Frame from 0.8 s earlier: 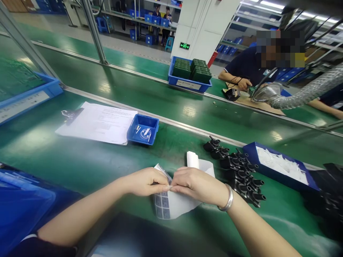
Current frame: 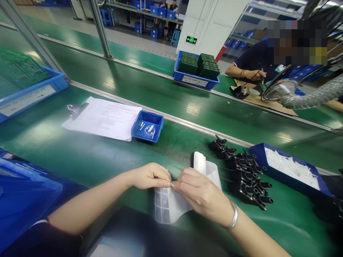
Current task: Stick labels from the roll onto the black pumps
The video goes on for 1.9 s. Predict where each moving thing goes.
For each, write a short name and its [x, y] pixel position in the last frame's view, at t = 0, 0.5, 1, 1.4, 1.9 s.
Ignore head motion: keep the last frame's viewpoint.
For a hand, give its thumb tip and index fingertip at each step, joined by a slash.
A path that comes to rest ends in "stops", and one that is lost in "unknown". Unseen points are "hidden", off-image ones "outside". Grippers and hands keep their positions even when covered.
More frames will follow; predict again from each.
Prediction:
roll of silver labels: [163, 203] [162, 199] [164, 190] [165, 185] [172, 192]
white backing paper strip: [205, 171] [198, 199] [201, 194] [209, 192] [227, 174]
left hand: [171, 185]/[163, 192] [170, 184]/[167, 183] [168, 169]/[163, 168] [167, 162]/[161, 162] [171, 213]/[183, 187]
right hand: [179, 190]/[173, 194] [179, 191]/[189, 192] [197, 183]/[193, 185] [211, 181]/[210, 184] [241, 160]/[239, 157]

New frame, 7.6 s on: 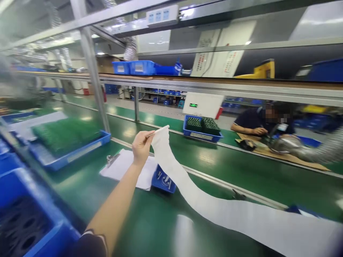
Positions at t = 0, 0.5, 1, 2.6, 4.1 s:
white backing paper strip: [225, 213] [248, 197] [273, 188] [237, 188] [219, 179]
left hand: [154, 136]/[154, 132] [259, 134]/[267, 127] [267, 146]/[265, 144] [229, 157]/[231, 155] [221, 156]/[219, 158]

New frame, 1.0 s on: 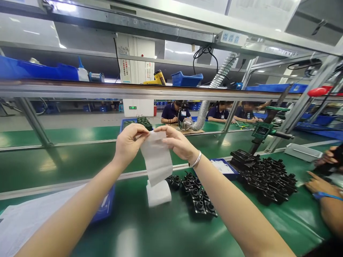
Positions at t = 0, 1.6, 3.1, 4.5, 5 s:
white backing paper strip: [158, 164] [151, 174] [144, 172] [146, 181] [145, 175]
left hand: [149, 135]/[149, 133] [141, 151]/[144, 148] [142, 151]/[143, 153] unknown
right hand: [160, 139]/[156, 133] [147, 152]/[147, 144] [150, 157]/[148, 152] [147, 161]/[146, 149] [146, 157]/[148, 150]

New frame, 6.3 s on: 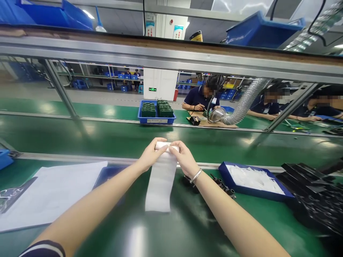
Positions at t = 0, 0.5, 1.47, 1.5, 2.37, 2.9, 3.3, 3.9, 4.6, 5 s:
white backing paper strip: [162, 175] [164, 172] [173, 154] [174, 150] [169, 153] [156, 151] [156, 152] [156, 153] [174, 165] [174, 165]
left hand: [166, 147]/[166, 140] [165, 147]/[165, 143] [167, 151]/[166, 139] [168, 152]/[167, 139] [165, 148]/[165, 146] [161, 152]/[161, 141] [146, 159]/[144, 143] [122, 199]/[129, 192] [125, 241]/[132, 206] outside/[131, 226]

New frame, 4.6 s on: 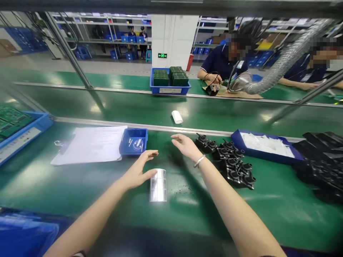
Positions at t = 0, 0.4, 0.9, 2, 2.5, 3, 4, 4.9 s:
roll of silver labels: [158, 186] [161, 184] [178, 173] [173, 176] [174, 177] [173, 178] [173, 181] [172, 182]
left hand: [156, 170]/[158, 152] [159, 208]/[158, 165] [179, 202]/[163, 162] [172, 169]/[169, 168] [173, 171]/[171, 169] [171, 170]/[170, 173] stops
right hand: [173, 140]/[170, 137] [175, 168]/[172, 163] [180, 179]/[180, 167] [176, 171]/[176, 168] [177, 169]/[178, 173] [175, 172]/[176, 174] [176, 172]/[177, 177] [175, 172]/[177, 177]

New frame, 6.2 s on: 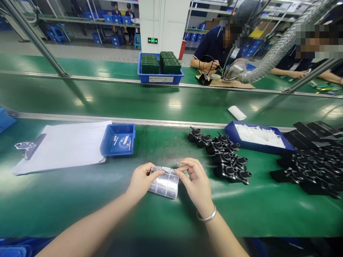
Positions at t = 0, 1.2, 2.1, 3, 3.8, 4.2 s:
roll of silver labels: [164, 183] [163, 183] [168, 183] [167, 191] stops
small silver label: [173, 171] [167, 173] [193, 193] [263, 228] [234, 199] [240, 206]
short strip of silver labels: hidden [178, 203] hidden hidden [256, 240] [261, 253]
black plastic pump: hidden hidden [246, 177] [209, 174] [203, 159] [210, 181]
left hand: [164, 171]/[157, 176] [163, 172]/[161, 175] [158, 173]/[161, 163] [220, 179]/[219, 165] [202, 165]/[202, 153] [207, 178]/[217, 175]
right hand: [179, 171]/[181, 165] [172, 176]/[173, 169] [198, 189]/[195, 190] [275, 227]/[258, 223] [239, 198]/[233, 199] [242, 206]/[242, 211]

